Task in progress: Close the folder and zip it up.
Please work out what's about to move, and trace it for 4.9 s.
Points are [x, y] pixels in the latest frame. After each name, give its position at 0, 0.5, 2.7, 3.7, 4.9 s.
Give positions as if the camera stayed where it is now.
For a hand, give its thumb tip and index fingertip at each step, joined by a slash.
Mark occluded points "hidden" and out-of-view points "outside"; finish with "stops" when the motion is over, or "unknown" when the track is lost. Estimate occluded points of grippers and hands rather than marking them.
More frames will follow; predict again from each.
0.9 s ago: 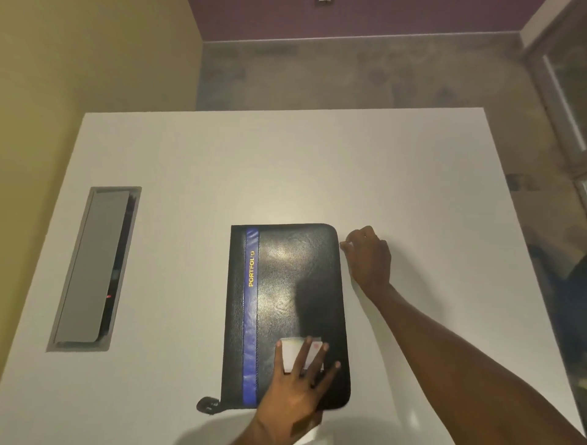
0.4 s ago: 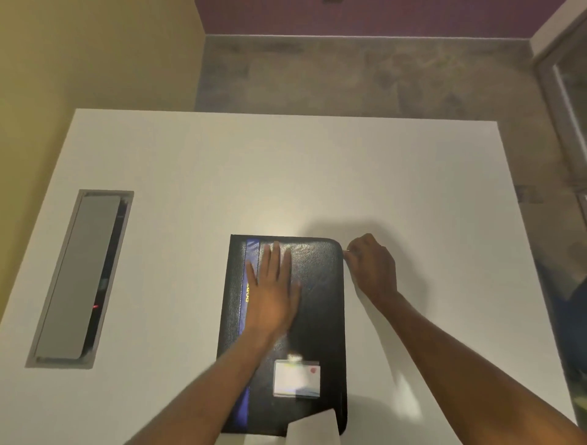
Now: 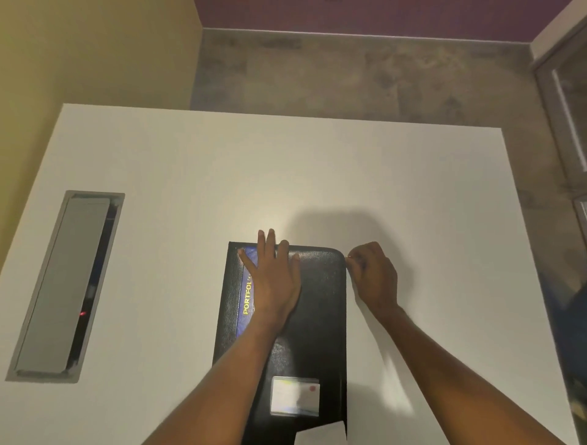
black zippered portfolio folder with blue stripe: [283, 341] [284, 334] [280, 349] [273, 335] [197, 213]
left hand: [293, 255]/[286, 243] [292, 256]/[284, 245] [269, 314]/[264, 289] [221, 353]/[209, 340] [154, 227]/[144, 218]
right hand: [351, 259]/[351, 261] [295, 239]/[299, 237] [294, 284]/[311, 254] [300, 365]/[335, 344] [228, 236]/[248, 220]

